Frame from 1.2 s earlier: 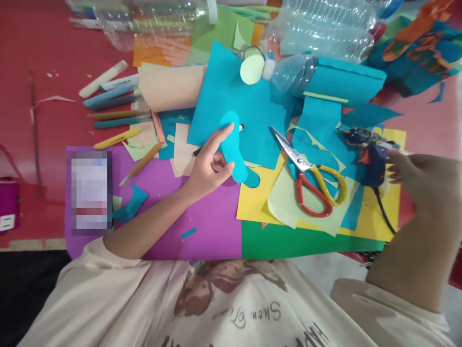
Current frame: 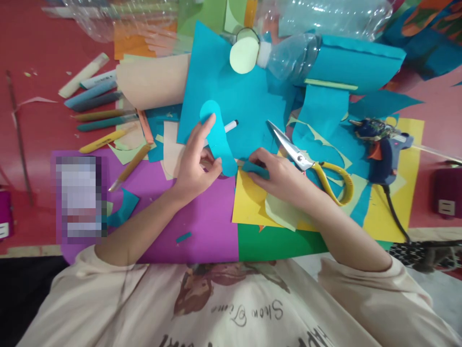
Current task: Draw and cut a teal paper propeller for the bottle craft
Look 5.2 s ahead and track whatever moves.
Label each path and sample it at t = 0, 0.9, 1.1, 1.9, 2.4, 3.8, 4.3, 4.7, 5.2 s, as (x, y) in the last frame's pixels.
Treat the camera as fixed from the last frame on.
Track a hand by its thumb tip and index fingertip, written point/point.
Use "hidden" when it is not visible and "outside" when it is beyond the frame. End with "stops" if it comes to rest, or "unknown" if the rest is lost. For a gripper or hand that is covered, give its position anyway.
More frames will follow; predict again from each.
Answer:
rounded teal paper blade: (217, 139) (234, 152) (236, 153) (240, 155) (240, 155) (239, 154) (241, 156) (240, 142) (238, 168)
rounded teal paper blade: (253, 169) (248, 183) (251, 181) (253, 177) (254, 177) (253, 177) (253, 177) (255, 168) (248, 167)
left hand: (225, 164)/(212, 119) (237, 179)/(235, 137) (238, 179)/(238, 139) (237, 178)/(245, 143) (238, 179)/(246, 144) (235, 177)/(244, 142) (236, 177)/(248, 144) (224, 175)/(227, 147) (235, 168)/(236, 160)
right hand: (249, 172)/(249, 168) (241, 171)/(251, 169) (241, 169)/(259, 165) (241, 167)/(262, 160) (241, 168)/(262, 161) (239, 171)/(260, 163) (239, 169)/(259, 163) (249, 158)/(262, 149) (251, 166)/(250, 170)

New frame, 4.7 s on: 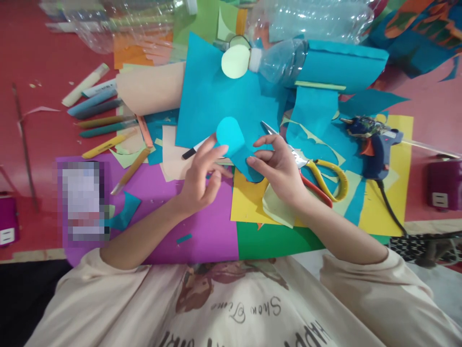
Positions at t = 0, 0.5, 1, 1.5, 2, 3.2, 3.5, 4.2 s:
rounded teal paper blade: (235, 143) (234, 168) (234, 172) (233, 172) (230, 161) (230, 169) (231, 175) (231, 177)
rounded teal paper blade: (249, 167) (243, 167) (241, 185) (244, 182) (244, 161) (237, 175) (236, 182) (233, 183)
left hand: (220, 175)/(222, 147) (231, 168)/(232, 160) (233, 172)/(236, 168) (235, 173)/(235, 171) (229, 163)/(222, 164) (230, 164)/(224, 166) (230, 171)/(228, 175) (231, 175)/(230, 178)
right hand: (243, 158)/(256, 149) (247, 166)/(245, 169) (244, 169)/(243, 175) (242, 171)/(240, 179) (252, 157)/(247, 147) (233, 174)/(241, 176) (232, 180)/(240, 179) (237, 176)/(238, 179)

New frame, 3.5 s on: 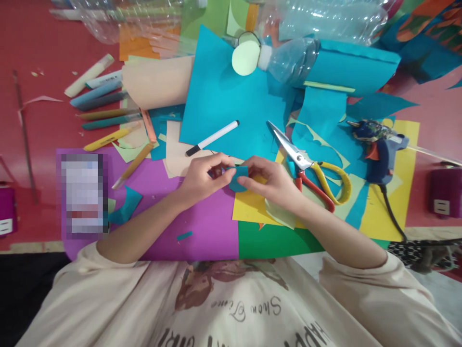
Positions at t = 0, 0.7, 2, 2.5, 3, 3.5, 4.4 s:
rounded teal paper blade: (235, 173) (235, 175) (233, 175) (238, 177) (238, 178) (237, 178) (247, 165)
rounded teal paper blade: (240, 180) (237, 182) (238, 176) (240, 183) (240, 184) (238, 183) (247, 173)
left hand: (234, 170)/(232, 173) (235, 173)/(234, 176) (232, 171)/(231, 176) (238, 173)/(233, 177) (238, 173)/(232, 178) (236, 173)/(232, 177) (223, 155)/(219, 162)
right hand: (236, 179)/(244, 178) (241, 174)/(242, 178) (239, 175)/(242, 179) (241, 173)/(243, 176) (242, 172)/(242, 178) (251, 162)/(245, 168) (250, 160)/(255, 165)

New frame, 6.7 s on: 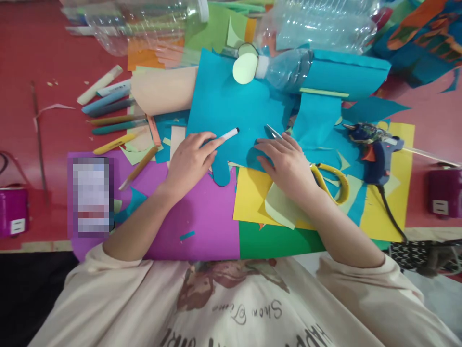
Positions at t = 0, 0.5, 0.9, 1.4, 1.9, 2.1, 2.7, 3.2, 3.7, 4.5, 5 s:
rounded teal paper blade: (219, 168) (218, 172) (200, 181) (183, 167) stops
rounded teal paper blade: (221, 174) (220, 178) (204, 185) (187, 171) stops
large teal paper sheet: (238, 114) (236, 121) (231, 137) (273, 142) (300, 181) (270, 197) (250, 210) (251, 218) (252, 224) (246, 208) (245, 194)
red and yellow scissors: (310, 167) (310, 167) (310, 167) (310, 167) (310, 167) (310, 167) (304, 167) (320, 157) stops
white marker with black cap: (219, 141) (184, 135) (180, 153) (169, 141) (164, 144) stops
rounded peach paper cutout: hidden hidden hidden (222, 155) (222, 155) (219, 149) (217, 141) stops
left hand: (215, 153)/(226, 142) (203, 159)/(214, 148) (202, 187)/(207, 162) (178, 168)/(185, 150) (179, 170)/(192, 154) (194, 177)/(208, 158) (231, 205)/(244, 181) (239, 237)/(255, 220) (241, 243)/(257, 229) (236, 219)/(251, 204) (232, 198)/(245, 184)
right hand: (256, 157)/(249, 151) (245, 169)/(243, 171) (238, 187)/(237, 189) (313, 174)/(311, 187) (340, 196)/(338, 212) (313, 209)/(313, 219) (317, 191)/(324, 177) (284, 180)/(278, 166) (258, 181)/(254, 173) (253, 163)/(246, 166) (250, 173)/(236, 163)

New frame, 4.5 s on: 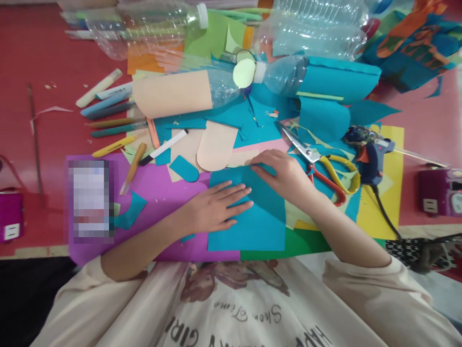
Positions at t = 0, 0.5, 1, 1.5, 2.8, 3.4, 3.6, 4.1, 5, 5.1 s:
large teal paper sheet: (247, 209) (247, 196) stops
left hand: (236, 221)/(251, 205) (233, 199)/(245, 186) (240, 211)/(247, 190) (242, 217)/(243, 187) (239, 207)/(240, 180) (237, 204)/(240, 179) (237, 205)/(240, 179) (236, 199)/(239, 177) (236, 186)/(236, 182) (236, 186)/(236, 182)
right hand: (253, 165)/(246, 168) (250, 175)/(237, 165) (250, 188)/(239, 175) (248, 194)/(238, 179) (249, 195)/(238, 179) (249, 195)/(237, 179) (249, 195)/(238, 179) (248, 195)/(237, 179) (251, 181)/(245, 185) (251, 181)/(245, 184)

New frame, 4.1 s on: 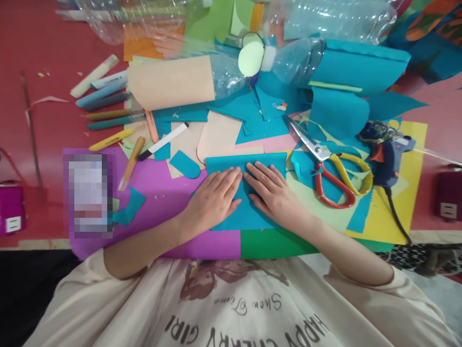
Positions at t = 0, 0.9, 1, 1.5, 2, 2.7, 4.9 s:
large teal paper sheet: (247, 193) (248, 192) (248, 192) (249, 192) (248, 192) (238, 198) (214, 96)
left hand: (237, 197)/(241, 174) (238, 183)/(238, 180) (238, 183)/(237, 180) (233, 184)/(229, 174) (217, 185)/(220, 170) (229, 180)/(230, 160) (212, 154)/(217, 146)
right hand: (250, 193)/(239, 176) (253, 179)/(247, 183) (253, 179)/(247, 182) (269, 175)/(267, 177) (281, 173)/(276, 164) (281, 174)/(275, 178) unknown

